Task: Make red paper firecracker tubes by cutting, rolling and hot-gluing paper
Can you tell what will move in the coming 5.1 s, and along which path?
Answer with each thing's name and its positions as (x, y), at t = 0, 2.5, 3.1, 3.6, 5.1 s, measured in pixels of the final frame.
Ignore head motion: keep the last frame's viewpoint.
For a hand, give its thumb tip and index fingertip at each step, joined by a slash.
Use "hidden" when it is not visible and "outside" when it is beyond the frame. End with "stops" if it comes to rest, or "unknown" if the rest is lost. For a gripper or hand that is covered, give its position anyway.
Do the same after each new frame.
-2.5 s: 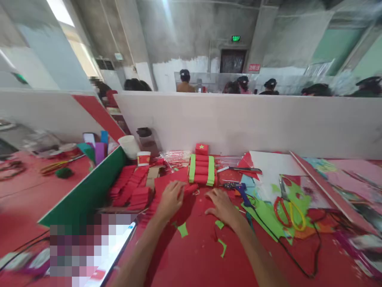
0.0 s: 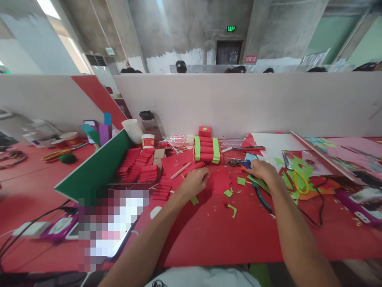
scissors with red and yellow handles: (292, 175) (247, 152) (231, 160) (231, 159) (219, 173)
small red paper sheet: (218, 181) (201, 144) (210, 149) (211, 154) (205, 153)
left hand: (206, 177)/(208, 181) (198, 157)/(197, 162) (208, 163)/(205, 169) (208, 164)/(205, 169) (203, 160)/(200, 165)
right hand: (247, 170)/(252, 169) (239, 153)/(241, 147) (218, 162)/(226, 157) (219, 160)/(226, 156) (216, 177)/(215, 180)

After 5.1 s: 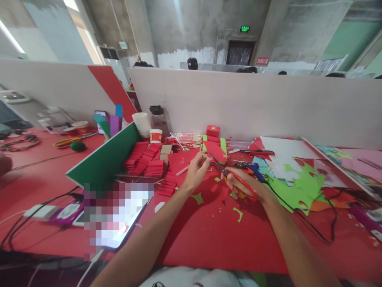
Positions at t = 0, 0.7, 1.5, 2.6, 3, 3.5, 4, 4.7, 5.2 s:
right hand: (226, 178)/(224, 182) (224, 175)/(221, 181) (224, 175)/(219, 180) (224, 174)/(219, 180) (222, 174)/(221, 181) (222, 175)/(218, 178) stops

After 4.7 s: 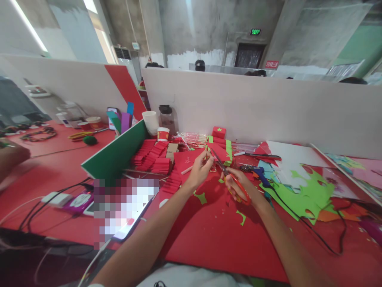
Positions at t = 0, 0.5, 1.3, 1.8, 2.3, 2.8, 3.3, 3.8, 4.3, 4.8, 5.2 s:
small red paper sheet: (218, 153) (219, 154) (219, 153) (216, 152) (211, 149) (208, 148) (207, 147) (209, 148) (220, 150) stops
left hand: (215, 158)/(212, 163) (216, 159)/(213, 163) (217, 159)/(213, 163) (219, 160)/(214, 164) (216, 158)/(215, 167) (217, 159)/(218, 170) (216, 159)/(218, 170) (216, 159)/(216, 168) (214, 157)/(212, 162) stops

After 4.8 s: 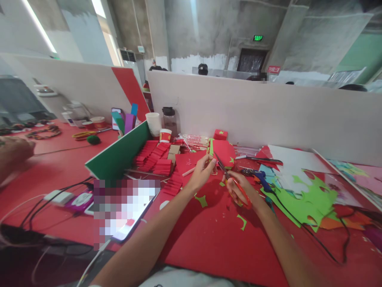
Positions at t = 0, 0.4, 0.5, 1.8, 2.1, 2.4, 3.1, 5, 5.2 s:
small red paper sheet: (224, 153) (224, 153) (224, 153) (233, 158) (235, 158) (236, 161) (236, 164) (235, 167) (235, 167)

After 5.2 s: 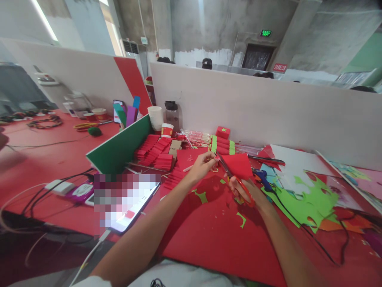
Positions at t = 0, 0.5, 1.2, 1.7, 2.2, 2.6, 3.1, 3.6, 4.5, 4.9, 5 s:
small red paper sheet: (238, 165) (238, 165) (238, 164) (238, 162) (238, 162) (238, 162) (239, 164) (239, 162) (238, 157) (234, 153) (232, 153)
right hand: (230, 177)/(233, 191) (230, 177)/(235, 191) (229, 176)/(226, 182) (229, 176)/(225, 183) (228, 177)/(233, 189) (229, 176)/(234, 190) (230, 176)/(233, 191) (231, 175)/(233, 191) (233, 176)/(232, 188) (231, 175)/(227, 177) unknown

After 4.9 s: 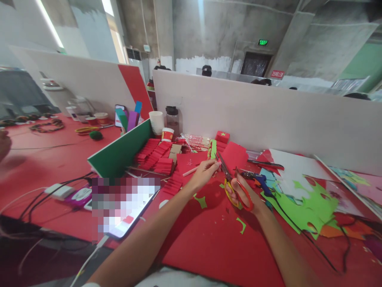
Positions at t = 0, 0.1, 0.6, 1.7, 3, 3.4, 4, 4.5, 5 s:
scissors with red and yellow handles: (231, 181) (231, 181) (231, 181) (231, 181) hidden (230, 182) (231, 182) (230, 182) (239, 179)
small red paper sheet: (233, 157) (232, 158) (225, 156) (221, 157) (225, 160) (226, 159) (226, 159) (223, 167) (221, 182)
left hand: (222, 163)/(220, 172) (222, 163)/(220, 173) (223, 164)/(220, 175) (221, 164)/(219, 171) (218, 164)/(216, 170) (219, 165)/(216, 169) (219, 165)/(217, 170) (219, 164)/(216, 169) (211, 162)/(208, 166)

